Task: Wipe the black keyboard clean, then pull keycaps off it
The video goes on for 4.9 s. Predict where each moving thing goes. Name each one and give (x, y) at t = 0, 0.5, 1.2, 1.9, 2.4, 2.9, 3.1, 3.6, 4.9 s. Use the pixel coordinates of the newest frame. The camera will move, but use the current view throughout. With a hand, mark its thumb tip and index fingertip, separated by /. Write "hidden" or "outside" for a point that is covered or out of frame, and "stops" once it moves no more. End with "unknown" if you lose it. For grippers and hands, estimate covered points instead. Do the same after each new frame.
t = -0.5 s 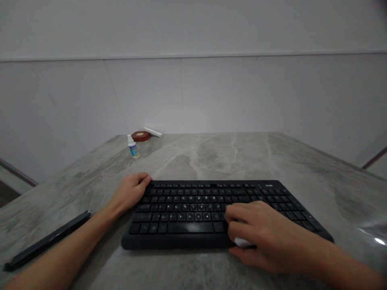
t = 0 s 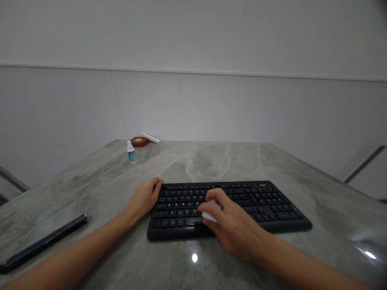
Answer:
white cleaning wipe: (209, 215) (193, 223) (185, 237) (182, 224) (178, 227) (179, 233) (174, 226) (179, 235) (185, 240)
left hand: (161, 183)/(164, 186) (186, 240)/(195, 223) (178, 230)/(190, 228) (175, 209)/(176, 213) (174, 211)/(179, 205) (184, 236)/(189, 200) (178, 226)/(183, 192) (181, 233)/(193, 207) (190, 250)/(188, 199)
right hand: (210, 221)/(200, 213) (187, 235)/(189, 220) (188, 239)/(188, 222) (188, 228)/(194, 226) (204, 228)/(194, 228) (206, 216)/(201, 208) (200, 223)/(204, 225) (199, 212)/(204, 232) (194, 223)/(191, 200)

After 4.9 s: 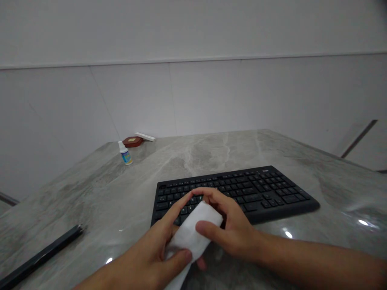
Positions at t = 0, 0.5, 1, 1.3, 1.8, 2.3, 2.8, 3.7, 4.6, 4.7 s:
white cleaning wipe: (190, 238) (183, 221) (181, 212) (177, 209) (187, 243) (188, 248) (188, 247) (190, 236) (188, 220) (189, 217)
left hand: (196, 250)/(189, 195) (181, 225)/(179, 239) (162, 211)/(171, 207) (151, 207)/(156, 207) (196, 245)/(196, 238) (198, 225)/(193, 250) (191, 225)/(196, 238) (191, 220)/(190, 208) (190, 225)/(189, 210) (190, 224)/(187, 209)
right hand: (198, 219)/(193, 196) (199, 212)/(198, 212) (207, 208)/(196, 209) (204, 209)/(190, 207) (198, 220)/(193, 226) (201, 229)/(185, 223) (209, 242)/(182, 233) (207, 232)/(188, 219) (196, 228)/(191, 213) (195, 225)/(191, 217)

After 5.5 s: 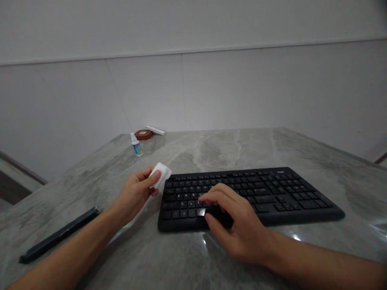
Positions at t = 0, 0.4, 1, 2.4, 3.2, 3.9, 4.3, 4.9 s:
white cleaning wipe: (160, 176) (172, 193) (173, 196) (168, 206) (169, 205) (172, 209) (173, 207) (177, 208)
left hand: (165, 173)/(167, 177) (178, 195)/(171, 194) (176, 192)/(179, 189) (170, 202)/(180, 209) (170, 200)/(182, 206) (169, 204)/(184, 211) (173, 202)/(185, 207) (173, 203)/(184, 208)
right hand: (211, 217)/(199, 202) (212, 217)/(199, 207) (211, 214)/(202, 213) (211, 217)/(202, 221) (208, 216)/(197, 209) (196, 227)/(196, 189) (198, 225)/(198, 186) (198, 226)/(198, 190)

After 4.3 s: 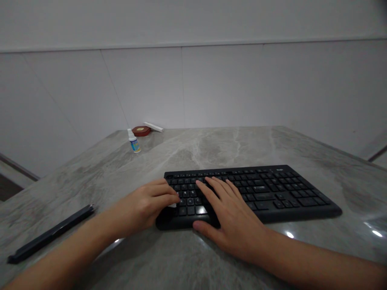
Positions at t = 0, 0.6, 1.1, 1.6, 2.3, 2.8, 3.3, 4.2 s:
white cleaning wipe: (172, 205) (175, 205) (168, 206) (160, 206) (172, 204) (172, 202) (175, 205) (182, 202)
left hand: (172, 200)/(184, 204) (172, 200)/(183, 205) (163, 199)/(176, 208) (157, 201)/(169, 211) (166, 197)/(182, 203) (166, 197)/(182, 200) (169, 200)/(183, 206) (181, 203)/(190, 201)

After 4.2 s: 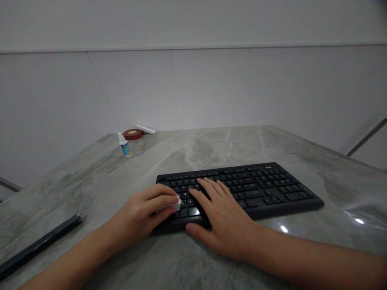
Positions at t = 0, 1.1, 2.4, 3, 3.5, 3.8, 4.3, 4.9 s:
white cleaning wipe: (175, 205) (177, 203) (174, 205) (171, 203) (170, 204) (171, 204) (178, 201) (184, 203)
left hand: (173, 206)/(182, 203) (169, 204)/(181, 203) (169, 203)/(178, 207) (166, 200)/(177, 205) (165, 201)/(176, 205) (166, 200)/(176, 205) (171, 201)/(183, 201) (180, 203)/(190, 198)

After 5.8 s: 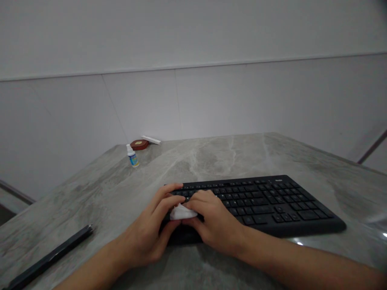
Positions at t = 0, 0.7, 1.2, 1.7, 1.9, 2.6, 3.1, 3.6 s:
white cleaning wipe: (183, 213) (185, 209) (187, 207) (187, 211) (185, 211) (197, 196) (196, 205) (197, 207)
left hand: (172, 213)/(185, 200) (179, 230)/(189, 196) stops
right hand: (185, 217)/(181, 212) (186, 214)/(186, 211) (188, 212)/(185, 211) (189, 213)/(186, 213) (186, 215)/(187, 215) (196, 203)/(188, 185) (198, 210)/(185, 200) (196, 211)/(184, 204)

